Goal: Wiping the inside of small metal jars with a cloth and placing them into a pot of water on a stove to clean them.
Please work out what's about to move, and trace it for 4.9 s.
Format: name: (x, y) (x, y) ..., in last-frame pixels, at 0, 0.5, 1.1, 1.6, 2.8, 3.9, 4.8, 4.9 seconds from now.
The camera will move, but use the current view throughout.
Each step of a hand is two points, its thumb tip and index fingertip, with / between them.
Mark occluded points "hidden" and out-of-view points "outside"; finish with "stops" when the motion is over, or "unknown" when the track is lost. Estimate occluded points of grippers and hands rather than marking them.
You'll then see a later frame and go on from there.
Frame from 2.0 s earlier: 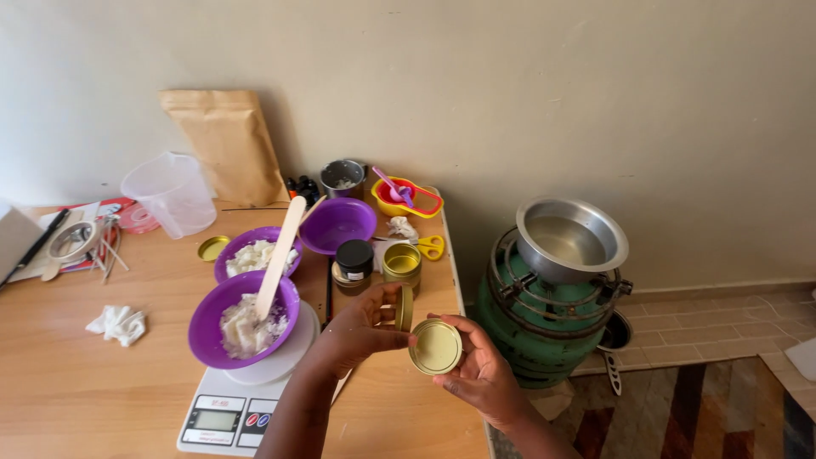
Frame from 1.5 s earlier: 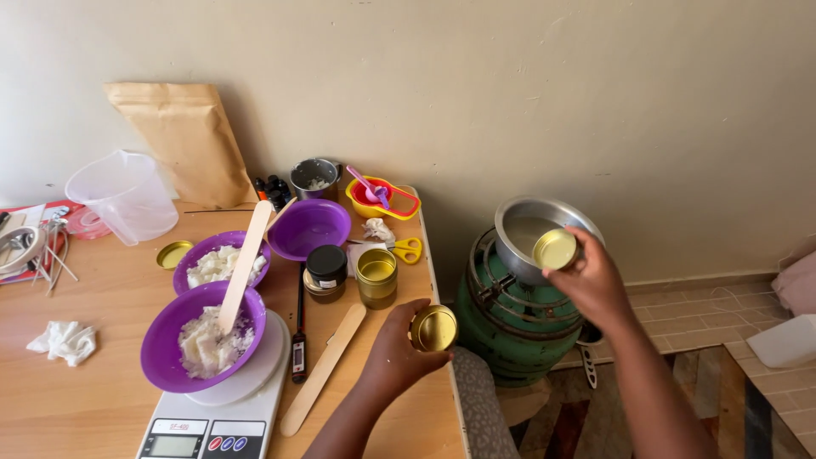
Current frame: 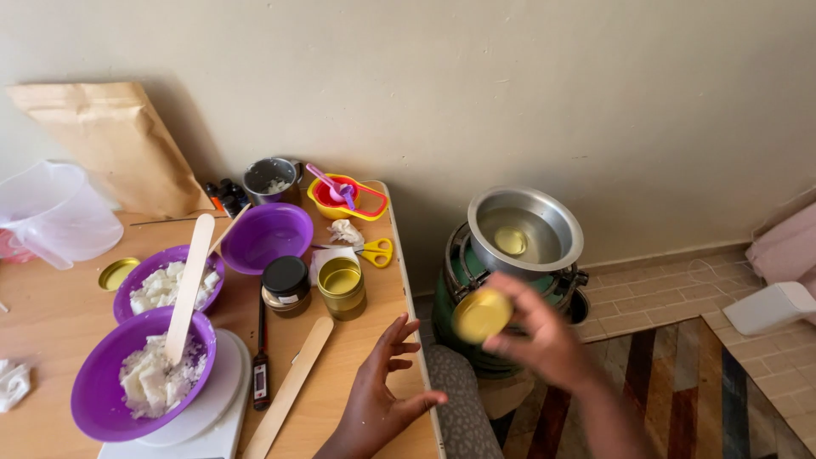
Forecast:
gold metal lid: (482, 315) (522, 240) (493, 234) stops
gold metal lid: (119, 273) (119, 273) (119, 273) (119, 273) (150, 303) (535, 332) (534, 239) (517, 245)
left hand: (445, 398)/(403, 317) (405, 356)/(406, 344) (374, 349)/(392, 344) (164, 349)/(183, 342) (163, 332)/(122, 267) unknown
right hand: (492, 338)/(496, 277) (520, 253)/(529, 214) (520, 295)/(525, 287) (363, 371)/(360, 356) (349, 384)/(343, 378) (536, 352)/(536, 310) (523, 250)/(537, 215) (527, 235)/(543, 207)

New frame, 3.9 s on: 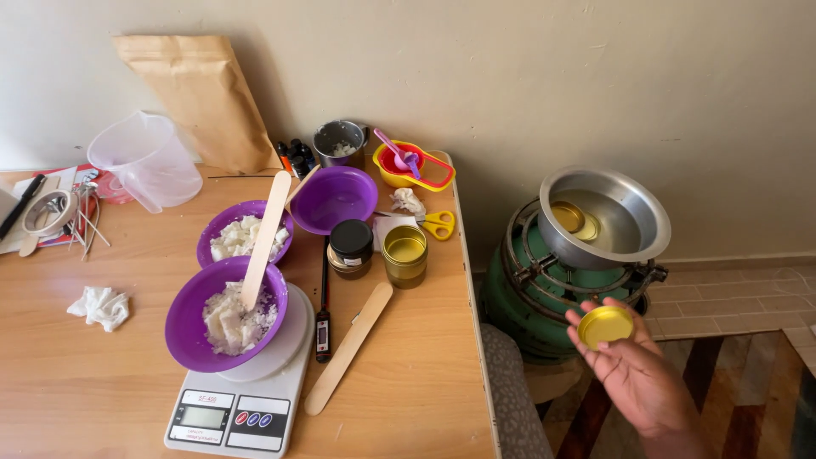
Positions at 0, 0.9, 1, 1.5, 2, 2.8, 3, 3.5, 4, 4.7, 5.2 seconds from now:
gold metal lid: (604, 326) (609, 227) (590, 232) stops
small gold metal tin: (404, 247) (404, 247) (404, 247) (404, 247) (404, 247) (401, 242) (398, 245) (410, 293) (441, 262) stops
wider gold metal tin: (405, 255) (405, 255) (405, 255) (405, 255) (405, 255) (401, 251) (397, 254) (410, 300) stops
wide flat wooden stick: (348, 348) (348, 348) (348, 348) (348, 348) (348, 348) (348, 348) (348, 348) (348, 348) (348, 348) (351, 295) (529, 294)
right hand: (603, 348)/(608, 304) (595, 238)/(615, 201) (604, 222)/(626, 192) (612, 318)/(604, 311) (472, 327)/(480, 312) (391, 276)/(427, 228) (389, 267)/(427, 216) (401, 313)/(427, 257) (433, 276)/(459, 243) (454, 325)/(466, 296) (566, 345)/(565, 325)

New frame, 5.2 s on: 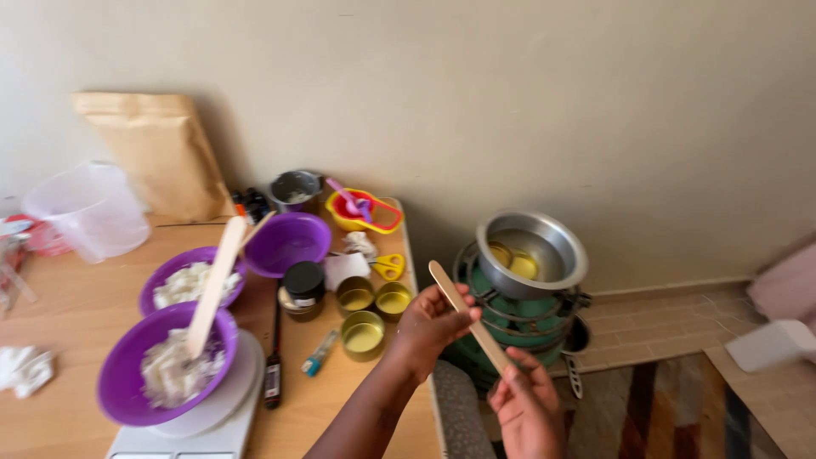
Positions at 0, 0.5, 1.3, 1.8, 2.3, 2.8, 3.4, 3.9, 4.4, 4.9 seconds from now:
gold metal lid: (498, 255) (498, 255) (498, 255) (498, 255) (498, 255) (498, 255) (498, 255) (498, 255) (516, 247) (536, 261)
gold metal lid: (523, 265) (523, 265) (523, 265) (523, 265) (530, 254) (517, 230) stops
wide flat wooden stick: (474, 323) (585, 278) (538, 249) (570, 247) (562, 262) (555, 251) (566, 260) (562, 258) (548, 248) (559, 259)
left hand: (476, 312)/(468, 292) (481, 270)/(488, 265) (509, 279)/(472, 250) (512, 283)/(478, 250) (513, 284)/(479, 251) (514, 286)/(480, 252) (512, 288)/(479, 257) (514, 290)/(480, 257) (512, 289)/(476, 256) (508, 287)/(473, 259)
right hand: (510, 367)/(509, 350) (625, 289)/(617, 284) (555, 253)/(548, 246) (591, 248)/(586, 239) (580, 257)/(570, 255) (584, 249)/(579, 242) (579, 258)/(576, 253) (582, 254)/(574, 249) (565, 250)/(561, 241) (566, 257)/(563, 249)

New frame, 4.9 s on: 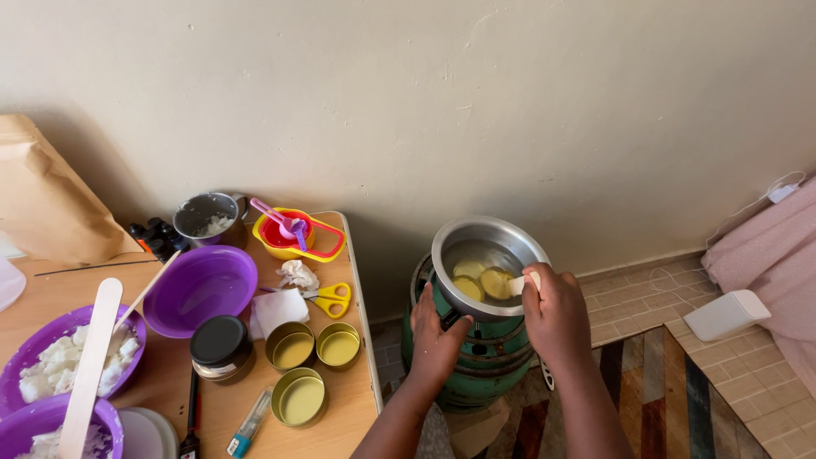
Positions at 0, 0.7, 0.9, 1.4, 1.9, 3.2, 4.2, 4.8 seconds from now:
wide flat wooden stick: (520, 284) (488, 279) (481, 273) (492, 265) (501, 263) (510, 299) (496, 282) (541, 277)
right hand: (528, 283)/(525, 273) (494, 280)/(492, 271) (493, 277)/(488, 268) (512, 275)/(507, 266) (529, 276)/(525, 266) (528, 301)/(522, 297) (529, 296)/(522, 287) (577, 293)/(572, 283)

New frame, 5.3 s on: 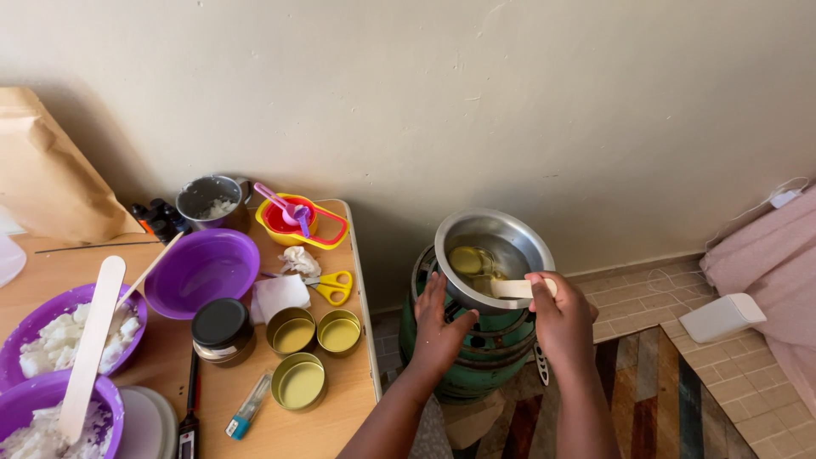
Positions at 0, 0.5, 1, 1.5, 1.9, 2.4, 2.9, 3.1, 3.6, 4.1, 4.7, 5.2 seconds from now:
gold metal lid: (465, 260) (465, 260) (454, 240) (502, 211) (494, 250) (467, 259) (467, 259) (467, 259) (467, 259) (467, 259) (467, 259) (499, 250)
wide flat wooden stick: (522, 289) (503, 280) (509, 267) (546, 252) (547, 282) (525, 282) (534, 288) (518, 287) (507, 284) (497, 277) (511, 268) (534, 281)
right hand: (538, 278)/(525, 278) (538, 291)/(528, 282) (551, 291)/(544, 280) (584, 297)/(579, 284) (585, 313)/(586, 301) (550, 301)/(543, 287) (548, 293)/(539, 287) (539, 291)/(527, 285) (521, 282)/(512, 280) (533, 282)/(516, 275) (552, 292)/(542, 281) (559, 293)/(550, 280)

